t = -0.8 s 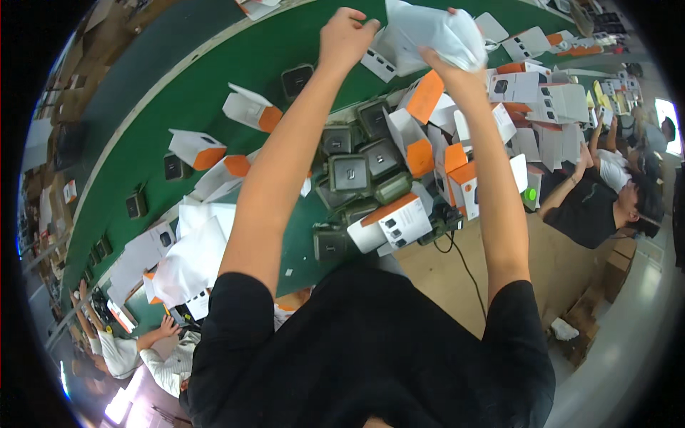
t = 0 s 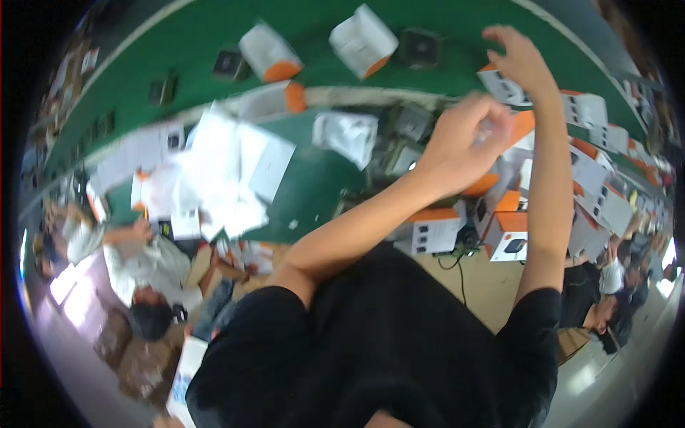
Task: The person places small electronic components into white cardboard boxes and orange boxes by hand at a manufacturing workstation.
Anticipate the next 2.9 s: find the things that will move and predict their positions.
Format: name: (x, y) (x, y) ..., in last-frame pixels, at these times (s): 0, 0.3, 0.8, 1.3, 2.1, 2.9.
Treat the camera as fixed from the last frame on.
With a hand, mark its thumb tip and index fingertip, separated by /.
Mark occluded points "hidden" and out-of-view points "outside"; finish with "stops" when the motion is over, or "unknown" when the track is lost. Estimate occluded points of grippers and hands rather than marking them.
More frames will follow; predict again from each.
olive green speaker: (420, 48) (424, 54) (444, 153) (368, 275) (315, 282) (302, 299)
white foam bag: (268, 160) (265, 158) (283, 184) (283, 187) (275, 222) (281, 238)
left hand: (500, 125)/(497, 119) (262, 186)/(261, 183) (298, 206)/(297, 199) (305, 170)/(300, 167) (293, 213)/(299, 207) (283, 211)/(271, 192)
right hand: (488, 66)/(486, 40) (437, 57)/(430, 29) (491, 119)/(513, 91) (444, 205)/(448, 171) (331, 226)/(341, 191) (325, 251)/(319, 201)

